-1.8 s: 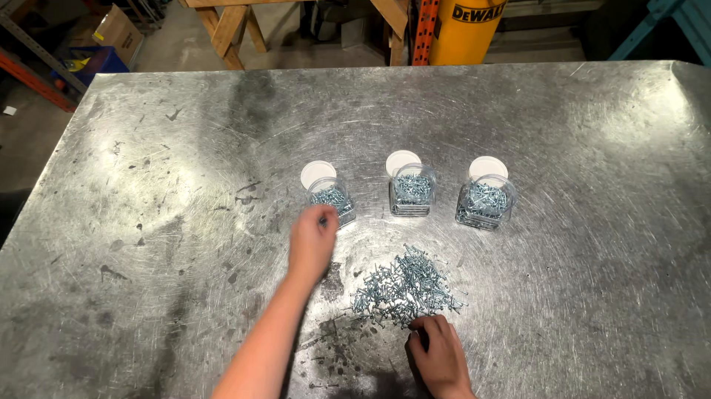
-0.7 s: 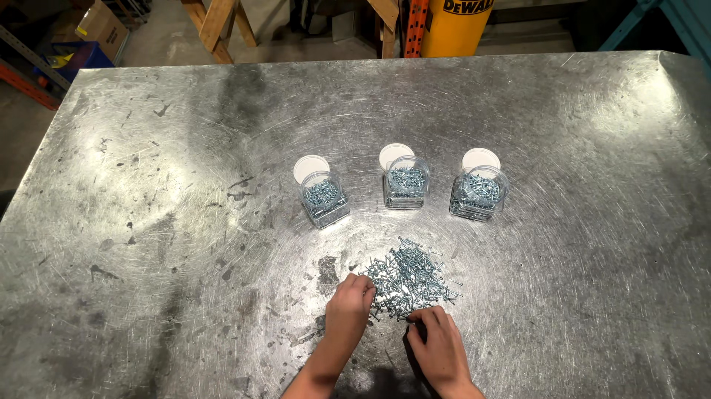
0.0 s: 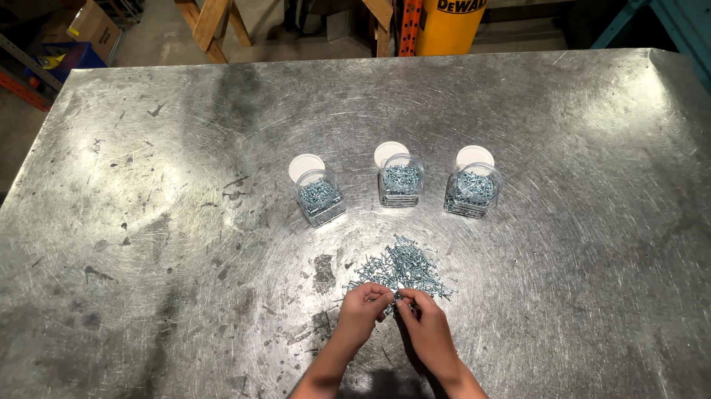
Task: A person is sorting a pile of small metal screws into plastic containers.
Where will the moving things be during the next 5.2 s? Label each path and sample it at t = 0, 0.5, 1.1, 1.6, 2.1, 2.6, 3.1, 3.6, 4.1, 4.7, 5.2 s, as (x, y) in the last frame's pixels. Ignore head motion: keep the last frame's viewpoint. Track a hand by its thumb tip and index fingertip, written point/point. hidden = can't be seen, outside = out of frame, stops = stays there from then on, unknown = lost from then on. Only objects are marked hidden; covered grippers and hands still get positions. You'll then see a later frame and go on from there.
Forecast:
small metal screw: (396, 296) (441, 266) hidden hidden hidden hidden hidden hidden hidden hidden hidden
small metal screw: hidden hidden hidden (440, 293) (440, 296) (399, 300) (311, 194) hidden hidden hidden hidden
small metal screw: hidden hidden hidden hidden hidden hidden hidden (443, 299) (420, 314) (412, 323) (415, 312)
left hand: (392, 295)/(391, 298) (390, 303)/(392, 303) (385, 304)/(387, 306) (390, 315)/(391, 319) (417, 315)/(419, 306) (398, 302)/(402, 304) (308, 196)/(313, 202) (348, 291)/(347, 282) (417, 315)/(415, 310) (410, 317)/(408, 318) (404, 316)/(404, 314)
right hand: (400, 302)/(398, 292) (447, 270)/(439, 271) (481, 238)/(484, 231) (440, 294)/(444, 296) (447, 295)/(441, 303) (421, 320)/(415, 314) (442, 319)/(439, 310) (443, 303)/(447, 306) (425, 329)/(428, 326) (418, 333)/(420, 330) (418, 318)/(417, 315)

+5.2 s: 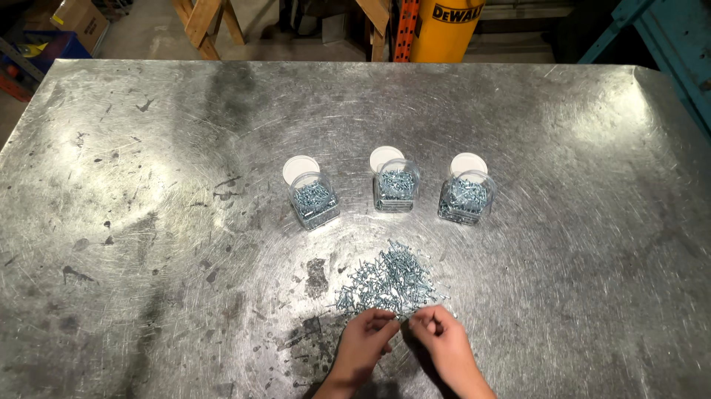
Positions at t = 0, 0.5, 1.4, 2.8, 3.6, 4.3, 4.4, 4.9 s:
small metal screw: (408, 318) (403, 187) hidden hidden hidden hidden hidden hidden
small metal screw: hidden (449, 311) (456, 312) (407, 331) (443, 300) hidden hidden hidden
left hand: (398, 323)/(397, 320) (388, 346)/(386, 349) (391, 341)/(390, 344) (403, 332)/(408, 329) (397, 327)/(400, 333) (385, 329)/(387, 336) (382, 330)/(385, 335) (384, 338)/(386, 348)
right hand: (410, 324)/(410, 322) (405, 187)/(405, 185) (458, 311)/(460, 315) (407, 338)/(407, 331) (451, 302)/(446, 298) (462, 276)/(461, 270) (449, 300)/(449, 292) (444, 298)/(448, 296)

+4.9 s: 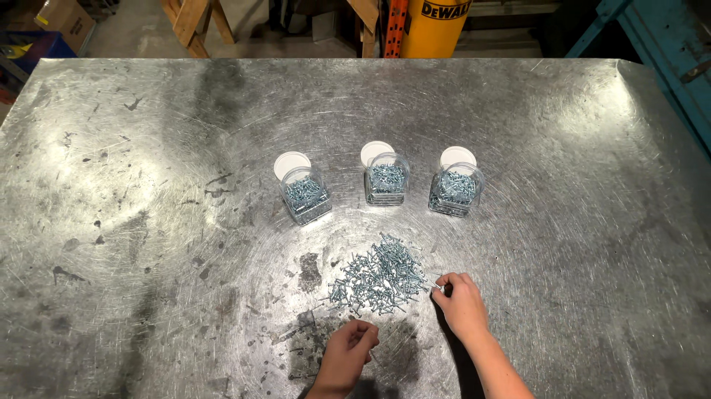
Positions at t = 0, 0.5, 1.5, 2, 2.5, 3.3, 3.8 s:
small metal screw: (438, 287) (434, 288) (408, 323) (405, 324) (444, 279) hidden hidden
left hand: (376, 330)/(378, 339) (377, 328)/(380, 337) (404, 327)/(406, 324) (400, 325)/(401, 324) (390, 325)/(392, 330) (380, 325)/(383, 330) (380, 326)/(381, 333)
right hand: (435, 290)/(439, 288) (433, 289)/(440, 298) (410, 332)/(404, 321) (411, 330)/(407, 327) (453, 280)/(447, 277) (441, 275)/(445, 269) (434, 277)/(435, 280)

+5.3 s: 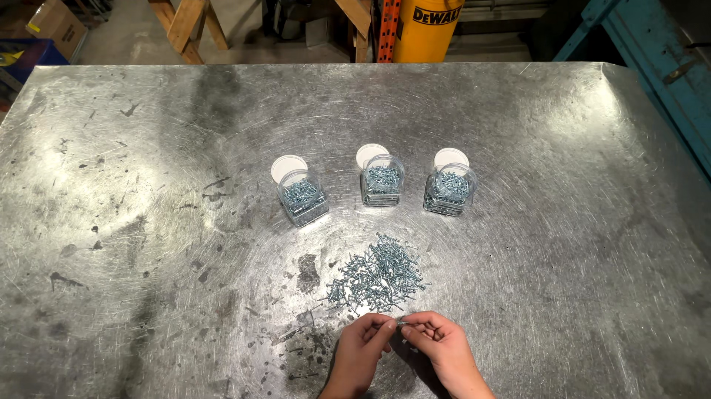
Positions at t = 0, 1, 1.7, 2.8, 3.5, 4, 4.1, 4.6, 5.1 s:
small metal screw: (400, 324) (464, 197) hidden hidden hidden hidden hidden hidden hidden
small metal screw: hidden hidden hidden (402, 325) (402, 325) (403, 327) (402, 326) (461, 209) hidden
right hand: (404, 332)/(402, 324) (466, 196)/(467, 195) (417, 307)/(421, 305) (407, 335)/(402, 329) (409, 333)/(407, 327) (409, 332)/(410, 334) (410, 332)/(412, 334) (462, 210)/(464, 206) (428, 264)/(430, 262)

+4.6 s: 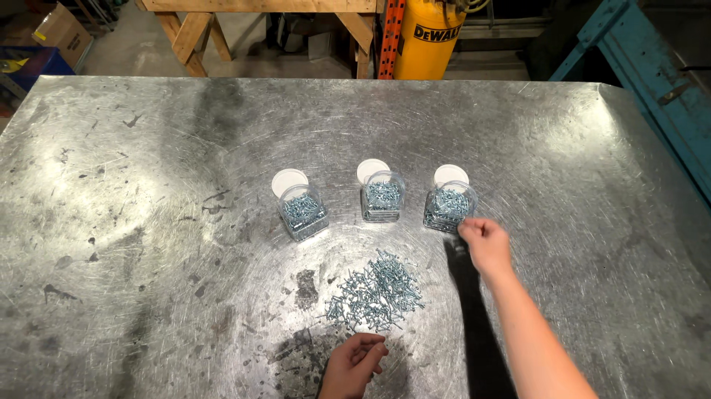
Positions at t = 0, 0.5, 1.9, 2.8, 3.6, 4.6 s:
small metal screw: hidden hidden (402, 344) (403, 348) (359, 308) hidden
left hand: (382, 347)/(385, 342) (382, 346)/(385, 346) (399, 352)/(397, 349) (398, 353)/(396, 349) (353, 302)/(357, 330) (360, 349)/(361, 347)
right hand: (461, 227)/(463, 222) (427, 280)/(428, 277) (408, 352)/(406, 341) (404, 356)/(404, 347) (393, 350)/(391, 337) (396, 317)/(403, 315)

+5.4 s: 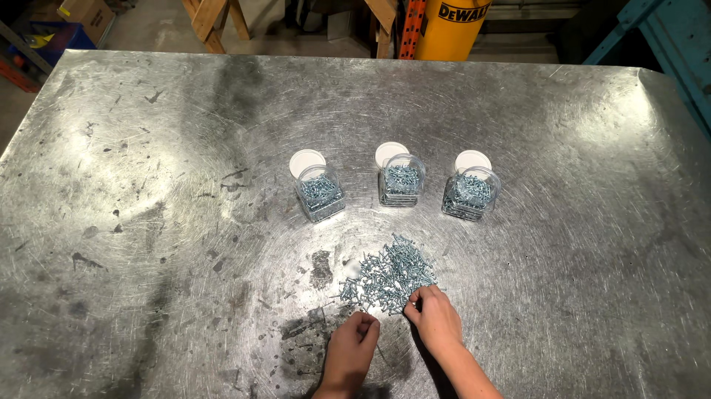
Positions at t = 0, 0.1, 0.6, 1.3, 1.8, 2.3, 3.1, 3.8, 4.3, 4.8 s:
small metal screw: (412, 303) (412, 303) (403, 320) (404, 324) (405, 329) (406, 331) (488, 189) hidden hidden hidden
left hand: (377, 324)/(378, 332) (378, 324)/(379, 333) (402, 324)/(403, 321) (399, 332)/(401, 322) (407, 335)/(405, 324) (401, 331)/(404, 329) (395, 335)/(396, 335) stops
right hand: (409, 305)/(413, 305) (409, 305)/(413, 306) (409, 330)/(410, 328) (410, 332)/(409, 328) (405, 335)/(404, 334) (409, 341)/(407, 330) (490, 189)/(489, 189) (440, 296)/(443, 286) (436, 297)/(443, 298) (445, 301)/(450, 305)

